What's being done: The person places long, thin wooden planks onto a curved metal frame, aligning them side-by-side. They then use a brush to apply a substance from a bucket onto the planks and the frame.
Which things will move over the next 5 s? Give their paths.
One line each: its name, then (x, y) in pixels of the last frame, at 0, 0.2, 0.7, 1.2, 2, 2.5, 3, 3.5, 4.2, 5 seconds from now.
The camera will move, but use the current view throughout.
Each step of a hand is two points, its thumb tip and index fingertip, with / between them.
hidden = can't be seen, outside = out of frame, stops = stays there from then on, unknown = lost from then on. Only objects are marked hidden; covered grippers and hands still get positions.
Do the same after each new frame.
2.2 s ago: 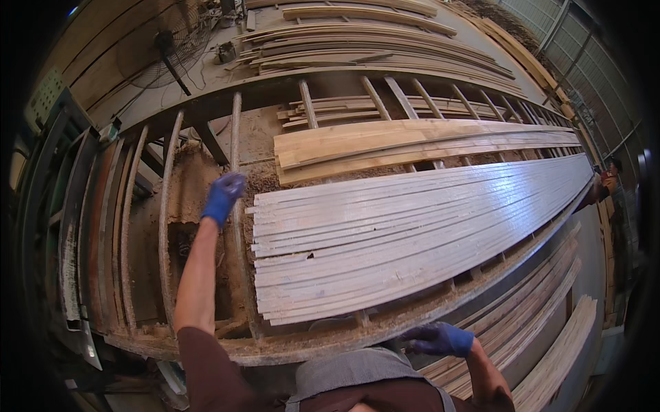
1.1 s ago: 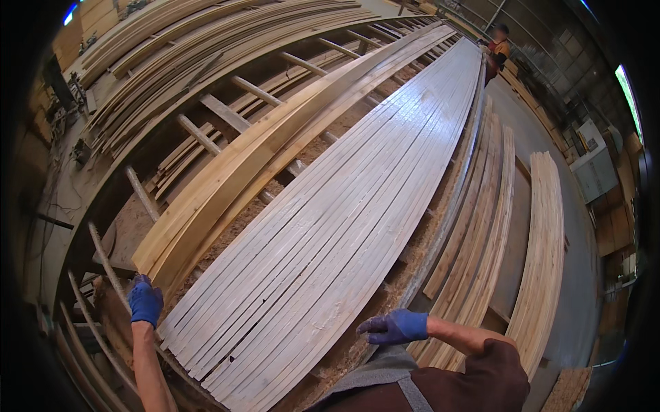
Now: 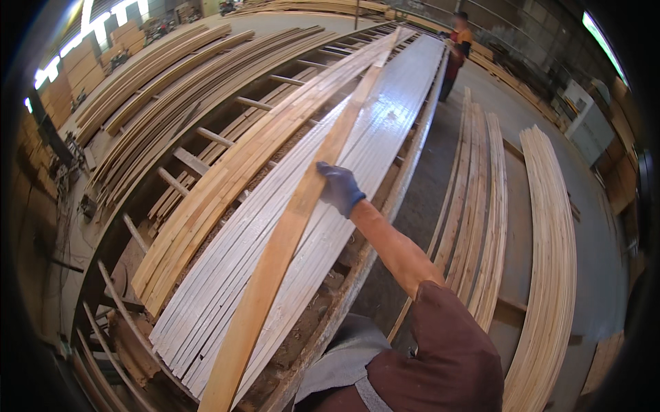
long bare wooden plank: (301, 206) (302, 212) (327, 190) (363, 186) (364, 216) (371, 225) (341, 305) (321, 306) (342, 311) (342, 311)
bunch of bare wooden planks: (242, 165) (242, 165) (242, 165) (242, 165) (242, 165) (242, 165) (242, 165) (242, 165) (182, 189) (172, 180)
bunch of glue-coated planks: (270, 185) (270, 185) (270, 185) (270, 185) (270, 185) (270, 185) (270, 185) (270, 185) (270, 185) (267, 267)
left hand: outside outside outside outside outside outside outside outside outside (174, 358)/(175, 348)
right hand: (320, 164)/(316, 170) (302, 198)/(301, 209) (299, 237)/(295, 245) (326, 247)/(323, 252) (334, 269)/(332, 274) (344, 263)/(339, 267) (358, 287)/(361, 294) (245, 288)/(245, 284) (180, 208)/(183, 203) (231, 260)/(244, 258)

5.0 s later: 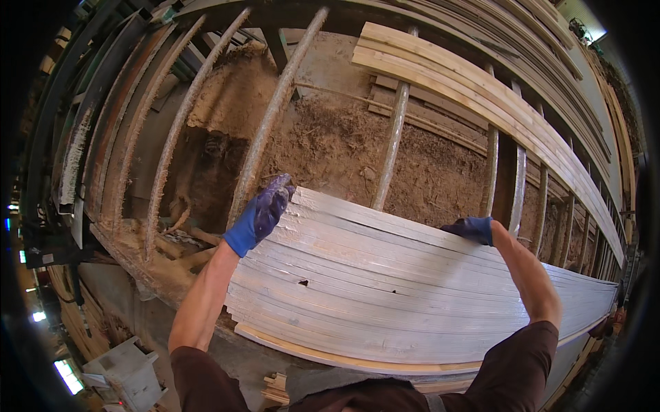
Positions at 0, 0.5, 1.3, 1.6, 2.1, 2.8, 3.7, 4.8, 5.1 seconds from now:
bunch of glue-coated planks: (423, 238) (485, 183) (500, 169) (497, 159) (515, 150) (496, 157) (486, 192) (528, 146) (528, 146)
bunch of glue-coated planks: (418, 266) (418, 266) (418, 266) (418, 266) (418, 266) (418, 266) (418, 266) (448, 258) (463, 224)
left hand: (267, 187)/(282, 178) (292, 98)/(309, 98) (318, 75)/(324, 78) (317, 64)/(332, 77) (319, 49)/(324, 59) (339, 91)/(339, 93) (345, 178)/(314, 153) (300, 172)/(299, 195) (315, 133)/(323, 154)
right hand: (443, 229)/(444, 236) (498, 130)/(494, 129) (472, 182)/(464, 187) (478, 176)/(470, 172) (484, 153)/(477, 146) (488, 166)/(482, 161) (445, 218)/(454, 208) (502, 244)/(502, 236) (435, 297)/(437, 286)

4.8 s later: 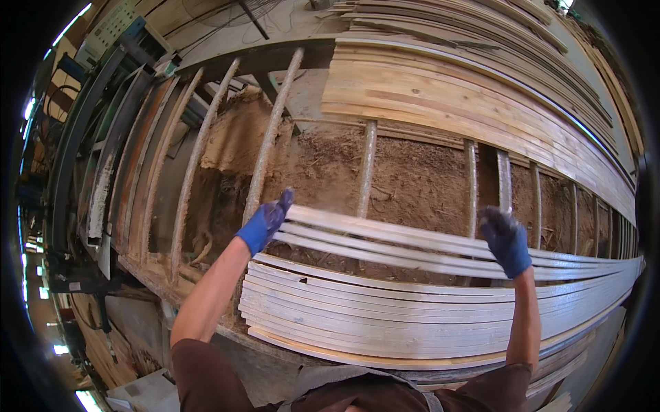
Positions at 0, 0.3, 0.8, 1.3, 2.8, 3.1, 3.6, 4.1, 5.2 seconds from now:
bunch of glue-coated planks: (438, 250) (453, 219) (460, 222) (428, 216) (428, 216) (428, 216) (428, 216) (428, 216) (437, 223)
long glue-edged wooden plank: (490, 71) (490, 71) (490, 71) (490, 71) (431, 62) (430, 76) (426, 64) (432, 63) (432, 63)
left hand: (290, 195)/(295, 216) (300, 161)/(312, 178) (279, 157)/(290, 165) (259, 167)/(245, 161) (246, 202)/(237, 193) (250, 201)/(240, 194) (247, 199)/(239, 190) (263, 189)/(249, 184) (263, 183)/(251, 168)
right hand: (484, 224)/(483, 216) (424, 286)/(426, 276) (427, 233)/(421, 237) (435, 231)/(431, 228) (410, 57)/(412, 57) (411, 76)/(412, 75) (399, 69)/(406, 67) (403, 172)/(411, 166) (443, 239)/(446, 237)

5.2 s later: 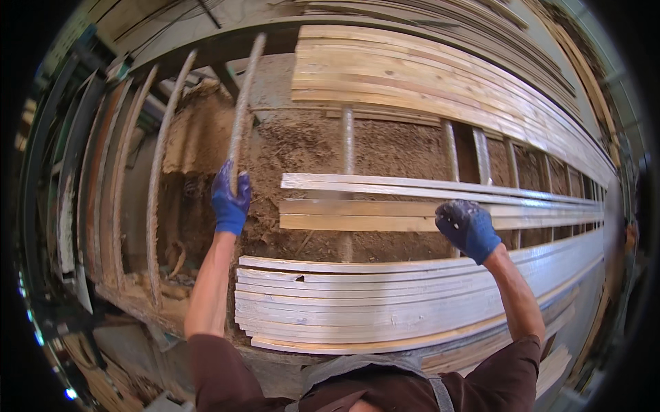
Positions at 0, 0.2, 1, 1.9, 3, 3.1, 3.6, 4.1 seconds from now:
bunch of glue-coated planks: (433, 203) (451, 205) (444, 200) (460, 147) stops
bunch of glue-coated planks: (428, 275) (428, 275) (428, 275) (402, 279) (452, 229) (450, 224) (440, 209) (436, 181)
left hand: (246, 176)/(231, 161) (287, 190)/(288, 172) (299, 150)/(292, 157) (245, 262)/(251, 256) (281, 174)/(292, 173) (277, 173)/(292, 172) (273, 147)/(291, 164) (273, 136)/(287, 147)
right hand: (440, 218)/(443, 216) (459, 253)/(461, 249) (422, 245)/(428, 242) (439, 197)/(439, 187) (424, 243)/(416, 245) (428, 239)/(419, 240) (423, 223)/(419, 223) (433, 185)/(422, 183)

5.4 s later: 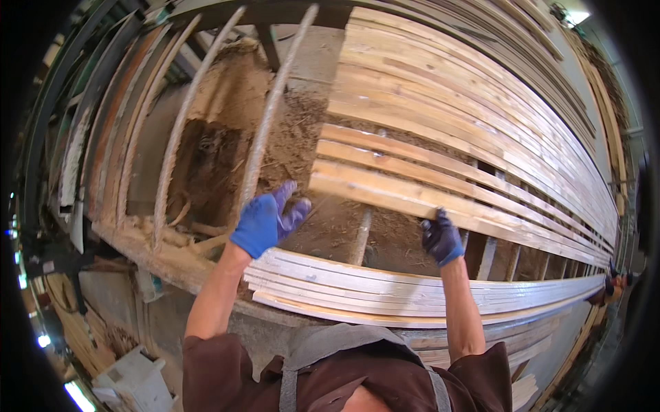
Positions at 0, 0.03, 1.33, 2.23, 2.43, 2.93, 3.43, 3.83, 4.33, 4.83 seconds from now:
long bare wooden plank: (428, 322) (428, 322) (428, 322) (428, 322) (428, 322) (428, 322) (428, 322) (428, 322) (422, 322) (440, 307)
bunch of glue-coated planks: (449, 191) (447, 188) (470, 199) stops
bunch of glue-coated planks: (423, 288) (423, 288) (460, 252) (461, 240) (464, 233) (448, 235) (441, 243) (456, 249) stops
bunch of glue-coated planks: (425, 309) (425, 309) (425, 309) (425, 309) (425, 309) (425, 309) (425, 309) (425, 309) (425, 309) (443, 293)
left hand: (305, 207)/(292, 189) (296, 205)/(283, 187) (296, 190)/(300, 199) (296, 189)/(303, 191) (299, 194)/(303, 191) (312, 214)/(298, 209) (308, 240)/(290, 240) (310, 252)/(287, 250) (225, 261)/(236, 248) (274, 257)/(283, 241)
right hand: (442, 208)/(435, 214) (441, 206)/(434, 212) (405, 279)/(404, 287) (415, 236)/(408, 237) (423, 223)/(415, 224) (418, 236)/(412, 237) (417, 261)/(405, 263) (420, 293)/(419, 292) (422, 336)/(419, 343) (452, 305)/(445, 309)

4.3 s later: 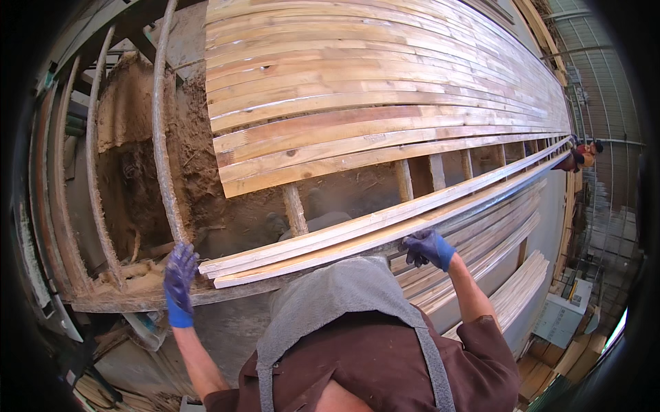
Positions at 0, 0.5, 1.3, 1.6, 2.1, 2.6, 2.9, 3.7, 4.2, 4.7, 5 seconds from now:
long bare wooden plank: (397, 231) (406, 206) (410, 195) (387, 212) (391, 198) (383, 186) (383, 186) hidden hidden hidden hidden
bunch of glue-coated planks: (390, 217) (403, 193) (415, 173) (388, 182) (385, 173) (385, 173) hidden hidden hidden hidden hidden
glue brush: hidden hidden hidden hidden hidden hidden hidden hidden hidden (141, 326) (103, 331)
left hand: (178, 260)/(183, 243) (218, 232)/(222, 213) (217, 196)/(216, 187) (251, 217)/(218, 208) (251, 207)/(219, 195) (282, 240)/(246, 226) (296, 238)/(264, 226) (167, 357)/(168, 355) (152, 311)/(154, 312) (151, 333)/(151, 333) (120, 339)/(119, 329)
right hand: (404, 244)/(405, 253) (419, 201)/(414, 208) (385, 195)/(380, 194) (390, 207)/(384, 208) (387, 204)/(380, 205) (395, 210)/(392, 193) (395, 202)/(394, 181) (171, 279)/(169, 271) (187, 288)/(185, 280) (181, 292)/(184, 287) (147, 333)/(121, 314)

